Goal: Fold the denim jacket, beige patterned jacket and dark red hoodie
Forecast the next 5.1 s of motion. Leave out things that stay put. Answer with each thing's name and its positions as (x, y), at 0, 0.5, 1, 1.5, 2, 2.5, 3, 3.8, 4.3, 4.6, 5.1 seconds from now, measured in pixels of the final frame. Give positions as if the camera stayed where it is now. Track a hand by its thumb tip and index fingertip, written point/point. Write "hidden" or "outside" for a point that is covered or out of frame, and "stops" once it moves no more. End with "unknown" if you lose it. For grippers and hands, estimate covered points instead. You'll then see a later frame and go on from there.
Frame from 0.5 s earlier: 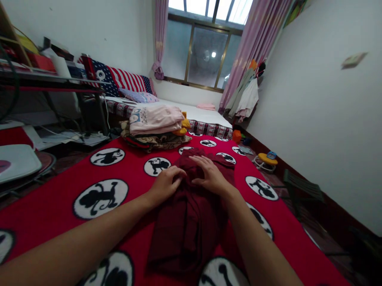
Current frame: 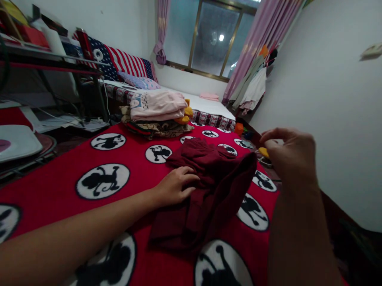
dark red hoodie: (205, 195) (202, 195) (220, 199) (213, 203) (218, 199) (211, 192) (208, 197) stops
left hand: (193, 188)/(200, 183) (194, 188)/(196, 188) (186, 185)/(198, 184) (187, 185)/(197, 188) (188, 186)/(199, 188) (185, 179)/(194, 176) (188, 195)/(194, 202) (188, 172)/(194, 165) (180, 166)/(185, 165) (186, 174)/(184, 174) (188, 173)/(184, 170)
right hand: (265, 141)/(256, 140) (211, 169)/(213, 157) (262, 196)/(256, 185) (217, 181)/(210, 155) (253, 170)/(256, 166) (213, 201)/(192, 199) (209, 175)/(202, 165) (223, 159)/(223, 149) (223, 160)/(215, 155) (221, 153)/(218, 154) (212, 172)/(210, 170)

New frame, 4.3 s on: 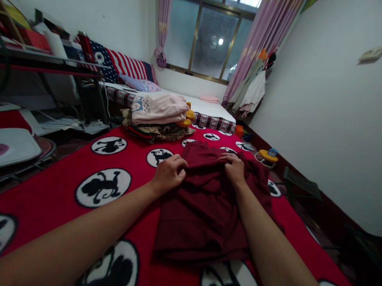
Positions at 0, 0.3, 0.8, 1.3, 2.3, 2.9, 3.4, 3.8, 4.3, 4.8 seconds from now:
dark red hoodie: (212, 203) (211, 203) (211, 203) (209, 202) (217, 201) (219, 197) (215, 204) (219, 204) (221, 205) (224, 210)
left hand: (182, 170)/(187, 169) (189, 178)/(187, 179) (191, 178)/(187, 174) (178, 175)/(186, 176) (182, 247)/(189, 247) (210, 220)/(213, 219) (201, 190)/(205, 179) stops
right hand: (227, 164)/(218, 159) (224, 156)/(221, 158) (215, 176)/(213, 174) (226, 190)/(221, 192) (219, 189)/(212, 189) (203, 223)/(199, 224) (214, 190)/(208, 189) (259, 184)/(261, 184) (285, 224)/(280, 206) (292, 208)/(291, 208)

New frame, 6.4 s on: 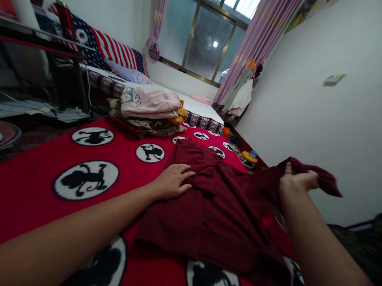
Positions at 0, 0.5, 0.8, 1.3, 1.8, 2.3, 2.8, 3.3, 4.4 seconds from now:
dark red hoodie: (212, 203) (204, 204) (204, 203) (199, 199) (198, 198) (195, 200) (198, 201) (197, 199) (197, 195)
left hand: (191, 186)/(195, 175) (189, 178)/(189, 180) (188, 183)/(194, 174) (184, 176)/(188, 171) (185, 175)/(186, 176) (184, 175)/(191, 153) (184, 173)/(189, 173) (180, 141)/(177, 150) (191, 157)/(193, 157)
right hand: (252, 141)/(246, 141) (221, 154)/(220, 151) (240, 213)/(240, 200) (239, 202)/(244, 213) unknown

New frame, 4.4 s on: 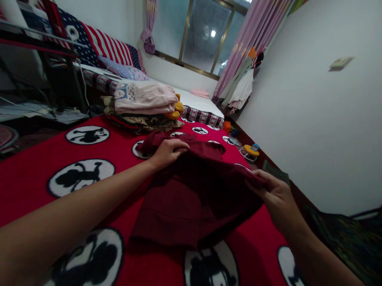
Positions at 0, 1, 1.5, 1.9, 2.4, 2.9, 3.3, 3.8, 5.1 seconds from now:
dark red hoodie: (194, 189) (192, 184) (189, 183) (188, 184) (185, 189) (184, 190) (184, 190) (183, 194) (180, 187)
left hand: (187, 151)/(190, 151) (210, 213)/(216, 197) (204, 213)/(209, 215) (208, 204)/(209, 204) (162, 146)/(155, 131) (140, 127)/(145, 116) (196, 180)/(199, 175) (194, 178)/(191, 159) (135, 139)/(125, 140)
right hand: (243, 185)/(238, 183) (225, 154)/(224, 152) (215, 144)/(212, 144) (213, 144)/(212, 138) (215, 148)/(217, 144) (215, 149)/(220, 141) (210, 147)/(208, 149) (202, 145)/(203, 143) (191, 157)/(187, 155)

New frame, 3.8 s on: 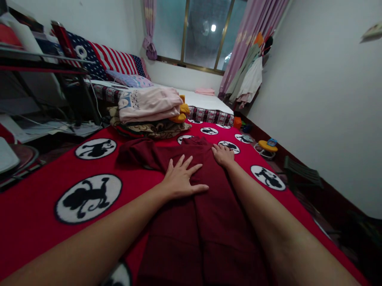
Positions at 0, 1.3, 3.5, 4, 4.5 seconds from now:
dark red hoodie: (197, 205) (193, 199) (204, 205) (207, 205) (208, 205)
left hand: (208, 190)/(202, 165) (141, 149)/(132, 151) (178, 157)/(188, 155) (194, 174)/(195, 170) (189, 174)/(191, 168)
right hand: (212, 148)/(213, 145) (201, 164)/(197, 161) unknown

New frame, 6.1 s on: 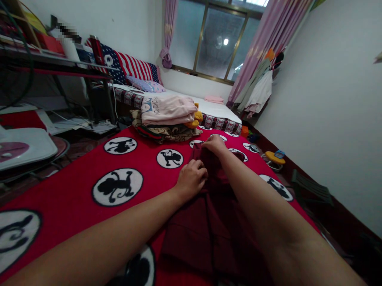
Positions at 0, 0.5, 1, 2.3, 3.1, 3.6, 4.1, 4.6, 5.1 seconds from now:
dark red hoodie: (214, 207) (214, 207) (215, 207) (214, 205) (216, 206) (217, 165) (213, 162) (220, 170) (218, 164)
left hand: (205, 178)/(207, 177) (204, 175)/(205, 165) (198, 168)/(201, 164) (206, 176)/(213, 175) (179, 205)/(187, 214) (202, 140)/(202, 133) (223, 176)/(225, 162) (202, 161)/(194, 159) (205, 161)/(206, 157)
right hand: (200, 146)/(204, 147) (220, 151)/(220, 148) (238, 173)/(240, 183) (232, 188)/(224, 181) (244, 218)/(233, 208) (238, 165)/(240, 166) (233, 165)/(231, 154) (246, 172)/(250, 185) (220, 174)/(223, 161)

